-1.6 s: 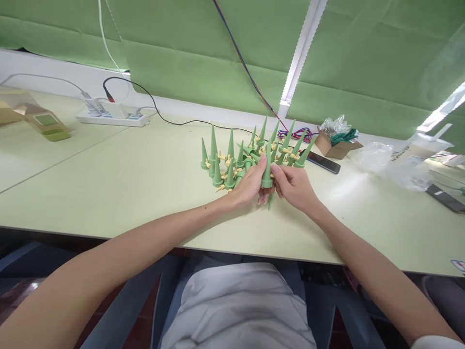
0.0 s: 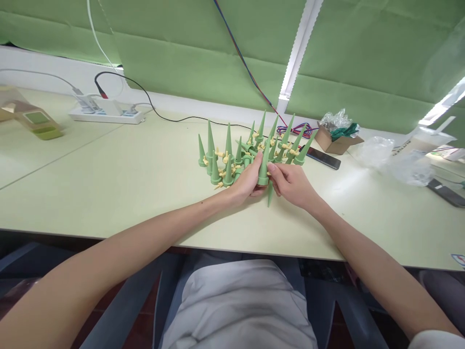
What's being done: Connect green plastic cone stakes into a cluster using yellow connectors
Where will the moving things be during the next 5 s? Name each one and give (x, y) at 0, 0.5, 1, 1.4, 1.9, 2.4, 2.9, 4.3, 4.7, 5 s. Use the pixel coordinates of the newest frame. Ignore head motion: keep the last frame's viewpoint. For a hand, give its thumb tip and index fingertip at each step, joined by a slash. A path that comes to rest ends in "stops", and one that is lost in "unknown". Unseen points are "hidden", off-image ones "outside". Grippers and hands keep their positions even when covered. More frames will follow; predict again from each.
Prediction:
left hand: (265, 148)/(260, 178) (265, 159)/(264, 177) (264, 159)/(265, 175) (266, 160)/(267, 177) (268, 160)/(267, 181) (267, 160)/(266, 183) (270, 163)/(267, 183) (276, 165)/(268, 174) (276, 164)/(270, 173) (276, 162)/(271, 173)
right hand: (267, 164)/(279, 186) (266, 163)/(278, 184) (267, 164)/(278, 184) (267, 165)/(278, 186) (265, 167)/(276, 190) (265, 167)/(277, 191) (262, 174)/(277, 191) (273, 159)/(282, 179) stops

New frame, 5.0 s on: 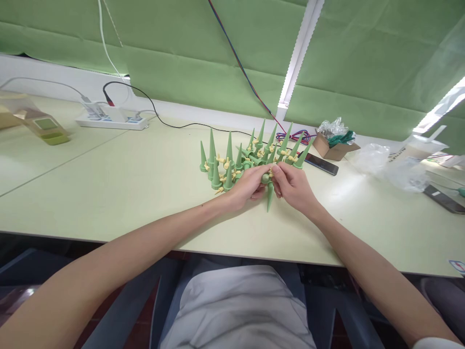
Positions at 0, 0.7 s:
green cone stake with yellow connector: (266, 179) (266, 189)
left hand: (276, 168)/(271, 178) (274, 176)/(268, 191)

